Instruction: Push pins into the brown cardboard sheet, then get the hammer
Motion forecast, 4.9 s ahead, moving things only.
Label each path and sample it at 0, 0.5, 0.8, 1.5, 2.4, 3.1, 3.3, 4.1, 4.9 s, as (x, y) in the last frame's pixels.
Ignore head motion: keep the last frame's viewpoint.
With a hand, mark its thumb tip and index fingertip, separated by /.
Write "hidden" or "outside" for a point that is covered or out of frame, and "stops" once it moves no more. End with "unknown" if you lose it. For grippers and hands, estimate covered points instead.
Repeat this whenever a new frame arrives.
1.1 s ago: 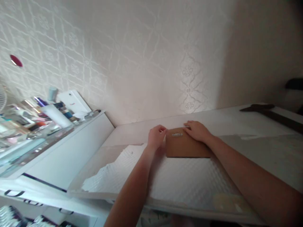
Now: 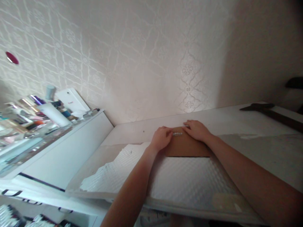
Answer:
small silver pin: (173, 134) (172, 134) (166, 129) (135, 127) (132, 129) stops
small silver pin: (175, 134) (175, 134) (175, 134) (175, 134) (175, 134) (175, 133) (170, 129) (133, 129) (135, 129)
left hand: (171, 133)/(174, 130) (172, 133)/(173, 134) (165, 128)/(166, 128) (135, 128)/(135, 127) (173, 129)/(174, 128) (176, 134)/(175, 135) (170, 129)/(170, 130) (133, 129)/(132, 128) (176, 134)/(178, 134)

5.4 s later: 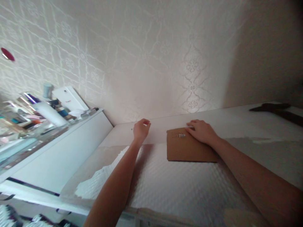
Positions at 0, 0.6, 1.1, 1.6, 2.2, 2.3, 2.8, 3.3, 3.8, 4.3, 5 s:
small silver pin: (150, 124) (132, 129) hidden hidden hidden hidden hidden hidden hidden hidden hidden
small silver pin: (180, 136) (180, 136) (181, 135) (180, 135) (135, 124) (134, 127) hidden hidden hidden hidden hidden
small silver pin: (182, 136) (182, 136) (182, 136) (182, 136) (182, 136) (182, 136) (182, 136) (182, 135) (181, 135) (139, 123) hidden
left hand: (149, 124)/(149, 123) (132, 130)/(132, 129) (181, 136)/(185, 133) (179, 135)/(181, 135) (136, 126)/(136, 125) (133, 128)/(134, 127) (151, 124)/(153, 122) (180, 136)/(184, 136) (181, 135)/(179, 136) (141, 125)/(141, 125) (149, 125)/(149, 123)

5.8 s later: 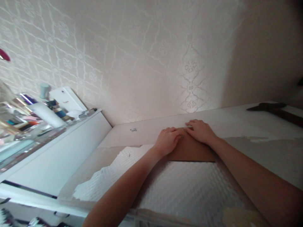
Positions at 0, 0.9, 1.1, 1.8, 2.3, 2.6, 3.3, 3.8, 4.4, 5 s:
brown cardboard sheet: (189, 146) (189, 146) (189, 146) (189, 146) (189, 146) (189, 146) (189, 146) (189, 146) (187, 145) (146, 153)
small silver pin: (182, 135) (182, 135) (182, 135) (181, 134) (146, 123) (132, 129) hidden hidden hidden hidden
left hand: (181, 137)/(184, 136) (181, 136)/(180, 136) (181, 136)/(180, 136) (181, 134)/(179, 135) (146, 123)/(146, 123) (130, 129)/(131, 128) (130, 131)/(132, 129) (130, 131)/(133, 129) (178, 133)/(177, 129) (164, 165)/(156, 149)
right hand: (186, 128)/(186, 125) (185, 128)/(186, 125) (185, 128)/(186, 124) (185, 128)/(186, 125) (186, 128)/(186, 125) (186, 128)/(186, 125) (186, 128)/(186, 125) (186, 128)/(186, 125) (191, 123)/(189, 119) (261, 133)/(258, 125)

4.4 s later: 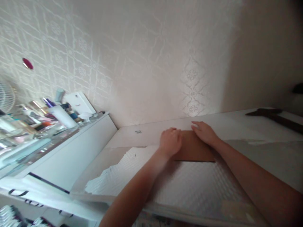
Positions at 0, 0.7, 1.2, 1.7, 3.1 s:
brown cardboard sheet: (189, 146) (151, 153) (111, 151) stops
dark hammer: (278, 119) (278, 119) (278, 119) hidden (127, 143)
left hand: (181, 134)/(180, 131) (168, 164)/(161, 149) (116, 154)/(115, 150) (118, 154)/(116, 149) (116, 155)/(115, 152)
right hand: (193, 126)/(192, 122) (260, 136)/(258, 128) unknown

